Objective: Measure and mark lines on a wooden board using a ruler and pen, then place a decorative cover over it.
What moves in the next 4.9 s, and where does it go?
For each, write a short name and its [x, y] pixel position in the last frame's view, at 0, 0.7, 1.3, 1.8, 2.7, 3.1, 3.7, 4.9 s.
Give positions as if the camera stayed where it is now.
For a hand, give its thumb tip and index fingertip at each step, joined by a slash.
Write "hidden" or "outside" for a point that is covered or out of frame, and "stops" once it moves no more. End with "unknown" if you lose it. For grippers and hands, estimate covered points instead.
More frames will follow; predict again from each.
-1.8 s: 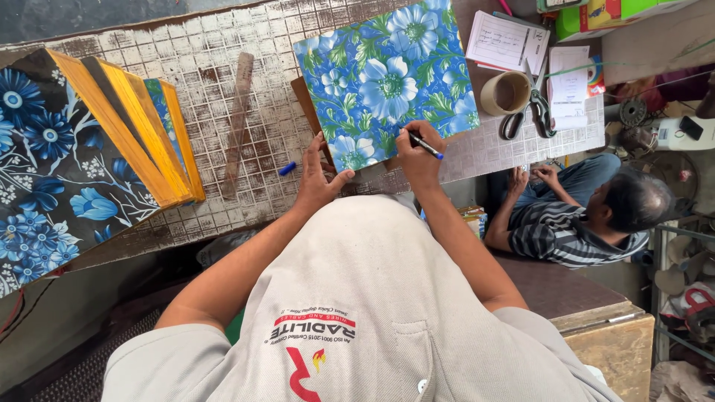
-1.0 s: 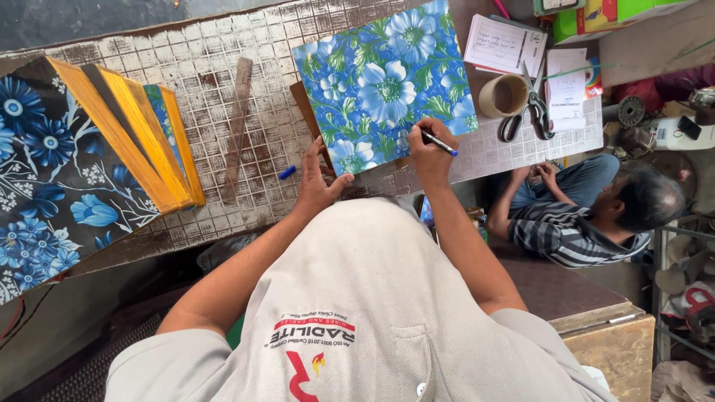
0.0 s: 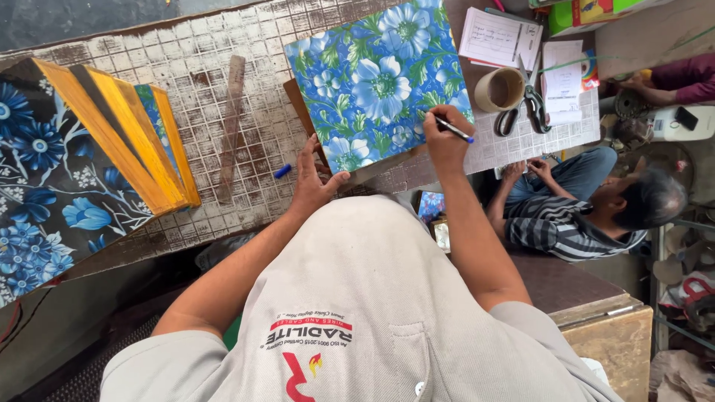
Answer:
blue and green floral wooden cover: [379, 85] [376, 85] [373, 90] [376, 91] [378, 98] [376, 96] stops
black pen with blue end: [451, 127] [461, 125] [378, 154] [378, 114] [352, 88] [403, 72] [426, 56] [445, 53]
left hand: [349, 175]/[313, 134] [348, 174]/[312, 134] [343, 177]/[308, 135] [340, 177]/[309, 135] [339, 181]/[312, 138] [340, 181]/[313, 138] [340, 186]/[310, 145] [339, 188]/[310, 147]
right hand: [433, 115]/[435, 114] [432, 116]/[434, 116] [356, 146]/[358, 145] [350, 105]/[354, 102] [329, 81]/[332, 81] [374, 61]/[375, 62] [405, 48]/[407, 48] [423, 43]/[425, 45]

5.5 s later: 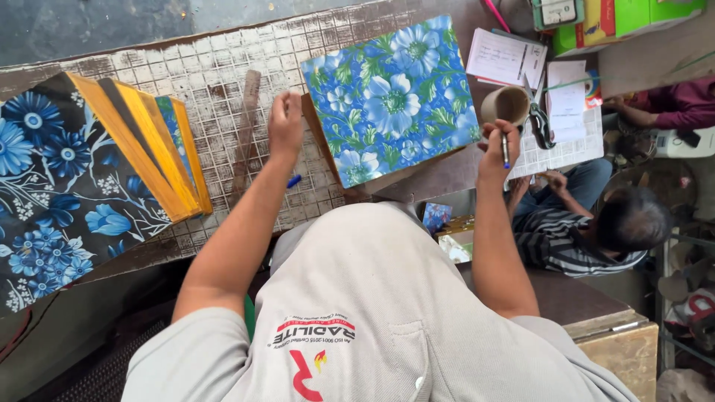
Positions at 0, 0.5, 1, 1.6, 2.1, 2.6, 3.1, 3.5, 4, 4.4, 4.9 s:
blue and green floral wooden cover: [391, 102] [380, 110] [96, 106] outside [16, 203] stops
black pen with blue end: [504, 147] [486, 160] [379, 141] [245, 184] [377, 164] [348, 172] [338, 176] [323, 188] [240, 181] [246, 194] [246, 194]
blue pen cap: [294, 181] [294, 181] [294, 181] [286, 177] [279, 173] [301, 148] [305, 158] [297, 168] [229, 155] [239, 173] [239, 173]
left hand: [297, 95]/[291, 94] [292, 77]/[308, 86] outside outside [281, 185]/[274, 168] [279, 142]/[287, 144] [283, 152]/[285, 151] [279, 166]/[279, 158] [233, 150]/[222, 138] [314, 215]/[317, 209] [356, 231]/[354, 234]
right hand: [498, 128]/[497, 120] [469, 149]/[470, 143] [302, 156]/[295, 132] [163, 190]/[136, 177] [361, 172]/[370, 145] [335, 188]/[333, 171] [329, 189]/[325, 172] [309, 187]/[307, 182] [335, 207]/[337, 201] [319, 197]/[322, 180] [406, 214]/[405, 206]

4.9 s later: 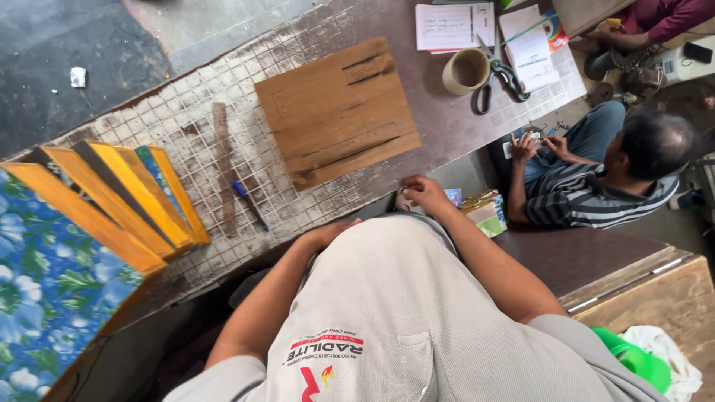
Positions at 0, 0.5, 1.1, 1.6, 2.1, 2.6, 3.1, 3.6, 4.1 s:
left hand: [359, 220]/[361, 225] [401, 218]/[393, 220] [370, 232]/[361, 231] [331, 262]/[325, 262] [337, 251]/[337, 244] [336, 255]/[334, 249] [337, 256]/[336, 251] [336, 244]/[330, 239] [331, 257]/[335, 252]
right hand: [404, 191]/[403, 184] [494, 233]/[495, 231] [480, 217]/[478, 214] [461, 223]/[462, 218] [451, 253]/[451, 247] [450, 238]/[451, 232] [450, 239]/[451, 234] [449, 239]/[449, 234] [451, 231]/[450, 229]

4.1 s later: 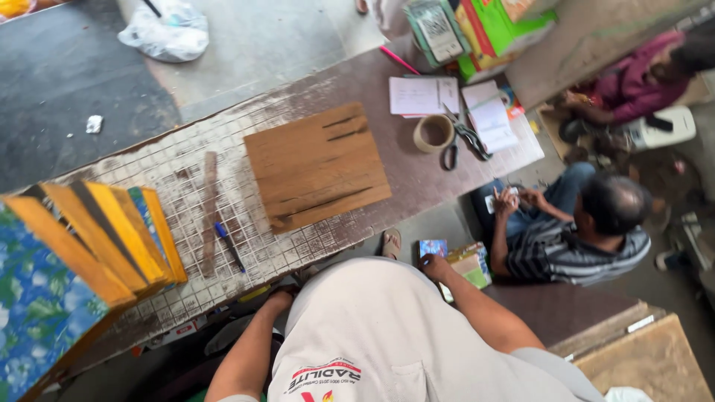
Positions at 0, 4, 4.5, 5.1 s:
left hand: [298, 290]/[303, 286] [303, 307]/[307, 316] [325, 247]/[321, 244] [364, 251]/[356, 266]
right hand: [420, 265]/[419, 263] [423, 304]/[414, 301] [404, 238]/[413, 233] [415, 284]/[417, 284]

